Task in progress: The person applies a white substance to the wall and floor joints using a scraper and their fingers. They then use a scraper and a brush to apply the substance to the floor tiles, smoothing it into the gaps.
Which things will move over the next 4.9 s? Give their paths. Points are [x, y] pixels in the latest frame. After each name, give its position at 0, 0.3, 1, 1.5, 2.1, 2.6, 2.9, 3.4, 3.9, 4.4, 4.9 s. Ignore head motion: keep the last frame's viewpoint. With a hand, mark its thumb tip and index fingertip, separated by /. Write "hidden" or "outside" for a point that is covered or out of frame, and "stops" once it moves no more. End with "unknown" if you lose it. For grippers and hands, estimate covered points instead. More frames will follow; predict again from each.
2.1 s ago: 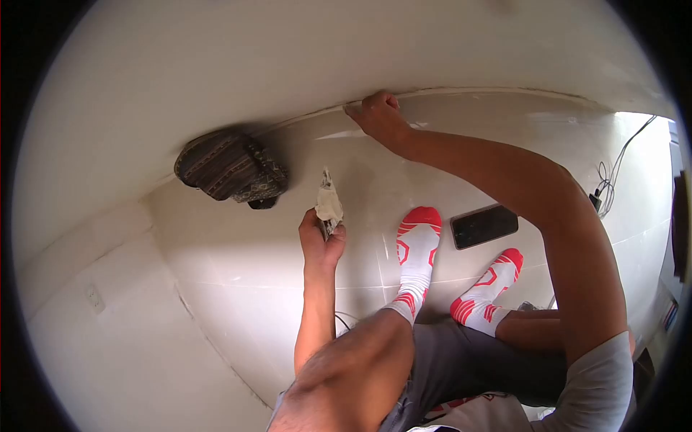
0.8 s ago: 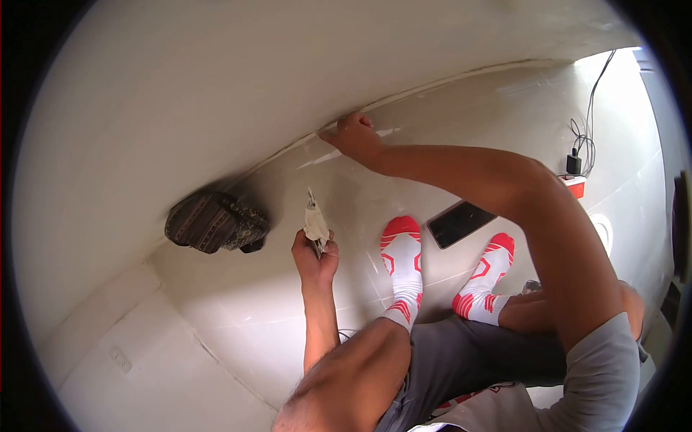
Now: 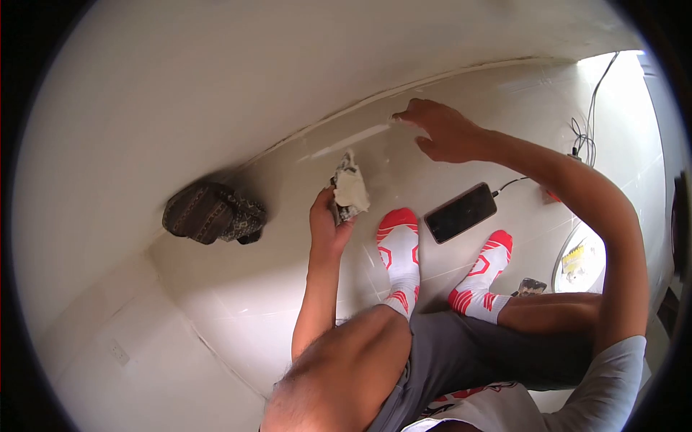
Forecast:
metal putty scraper: [348, 190] [358, 186] [333, 190] [330, 196] [333, 192] [392, 180] [486, 195] [472, 169] [467, 153] [454, 147] [471, 147]
yellow plastic scraper: [573, 258] [573, 258] [573, 258] [573, 258] [573, 258] [573, 258] [573, 258] [573, 258] [573, 254] [582, 285] [567, 295]
left hand: [331, 188]/[340, 182] [335, 183]/[343, 173] [318, 193]/[324, 188] [314, 198]/[321, 194] [318, 192]/[326, 187] [374, 170]/[387, 166] [479, 179]/[488, 183] [467, 148]/[474, 150] [467, 133]/[469, 139] [452, 130]/[456, 133] [466, 129]/[471, 130]
right hand: [426, 137]/[400, 116] [410, 169]/[379, 159] [368, 129]/[343, 121] [362, 128]/[335, 118] [425, 94]/[395, 88] [503, 180]/[475, 143] [545, 241]/[535, 191] [570, 267]/[574, 253] [581, 267]/[584, 257] [589, 294]/[591, 296] [572, 300]/[568, 305]

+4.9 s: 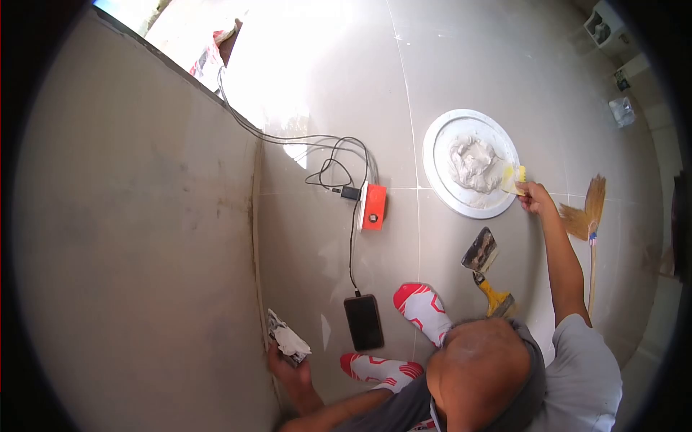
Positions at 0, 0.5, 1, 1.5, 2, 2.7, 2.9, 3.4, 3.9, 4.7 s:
metal putty scraper: [288, 339] [284, 343] [278, 337] [210, 300] hidden outside outside outside hidden hidden
yellow plastic scraper: [514, 179] [517, 171] [518, 182] [559, 195] [651, 251] [559, 287] [541, 284] [521, 261] [507, 190] [509, 113]
white round lid with putty: [471, 163] [473, 159] [474, 165] [499, 156] [617, 166] [564, 208] [566, 221] [573, 240] [531, 252] [511, 184]
left hand: [272, 345]/[277, 332] [269, 348]/[273, 336] [258, 340]/[263, 327] [172, 288]/[193, 267] unknown
right hand: [517, 183]/[521, 188] [522, 178]/[519, 180] [521, 186]/[513, 177] [568, 193]/[553, 179] unknown

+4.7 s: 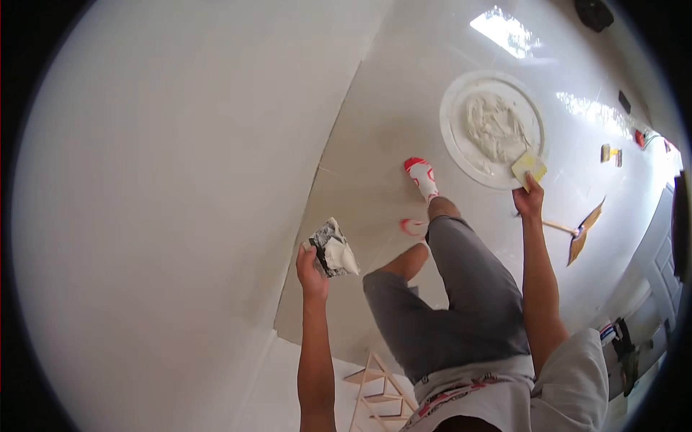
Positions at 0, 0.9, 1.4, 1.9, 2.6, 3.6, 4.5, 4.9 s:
metal putty scraper: [333, 251] [384, 209] [456, 170] [466, 149] stops
yellow plastic scraper: [529, 168] [536, 187] [531, 176] [526, 169] stops
white round lid with putty: [493, 130] [516, 142] [511, 132] [490, 126] stops
left hand: [312, 248]/[317, 236] [368, 198]/[371, 188] [443, 166]/[443, 162] [416, 242]/[411, 223] [658, 214]/[652, 195] unknown
right hand: [528, 174]/[523, 163] [534, 185]/[532, 174] [530, 172]/[528, 172] [501, 299]/[506, 299] [643, 283]/[641, 283] unknown

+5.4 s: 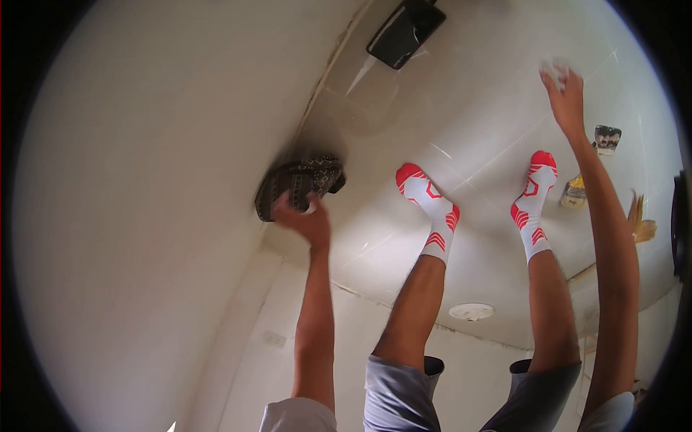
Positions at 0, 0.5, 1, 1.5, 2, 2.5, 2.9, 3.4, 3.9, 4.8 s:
dark patterned bag: [297, 184] [326, 181] [444, 14] outside stops
left hand: [310, 194]/[287, 193] [320, 211]/[304, 212] [452, 19]/[415, 21] [428, 169]/[356, 151] [444, 398]/[444, 388] [523, 405]/[526, 401] [556, 405]/[558, 402] outside/[513, 430] [474, 409]/[476, 405] [464, 340]/[463, 335]
right hand: [544, 71]/[557, 67] [549, 191]/[561, 179] [584, 200]/[593, 190] [609, 243]/[616, 229] unknown

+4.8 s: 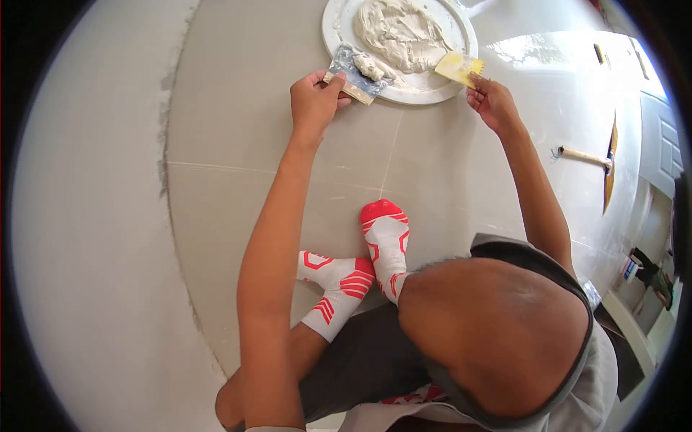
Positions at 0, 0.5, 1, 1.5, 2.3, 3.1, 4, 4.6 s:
metal putty scraper: [356, 73] [416, 112] [401, 205] [266, 120] [280, 57] [354, 37] [407, 31] [385, 16]
yellow plastic scraper: [458, 68] [517, 41] [576, 112] [553, 90] [522, 67] hidden [563, 118] [565, 120]
white round lid with putty: [400, 39] [400, 39] [400, 39] [400, 39] [400, 39] [456, 54] [528, 104] [528, 107]
left hand: [345, 73]/[335, 74] [340, 115]/[333, 107] [253, 214]/[261, 200] [214, 165]/[218, 149] [217, 112]/[229, 102] [281, 89]/[279, 68] [345, 80]/[322, 44] [337, 44]/[328, 28]
right hand: [472, 76]/[471, 80] [509, 49]/[500, 44] [557, 111]/[544, 96] [505, 84]/[497, 77] [521, 79]/[516, 78] [528, 68]/[521, 66] [565, 124]/[562, 126] [568, 128]/[565, 129]

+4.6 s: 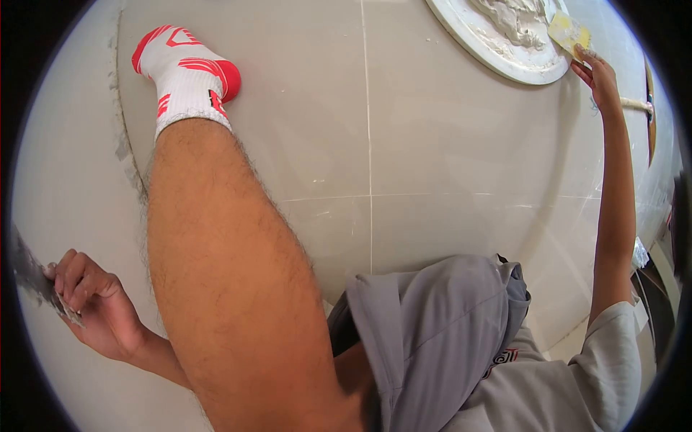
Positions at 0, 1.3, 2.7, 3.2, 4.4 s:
yellow plastic scraper: [569, 35] [566, 62] [590, 60] [562, 65] hidden
white round lid with putty: [503, 27] [502, 8] stops
right hand: [577, 47]/[574, 50] [576, 72]/[567, 67] [597, 77]/[595, 69] [575, 82]/[572, 75] unknown

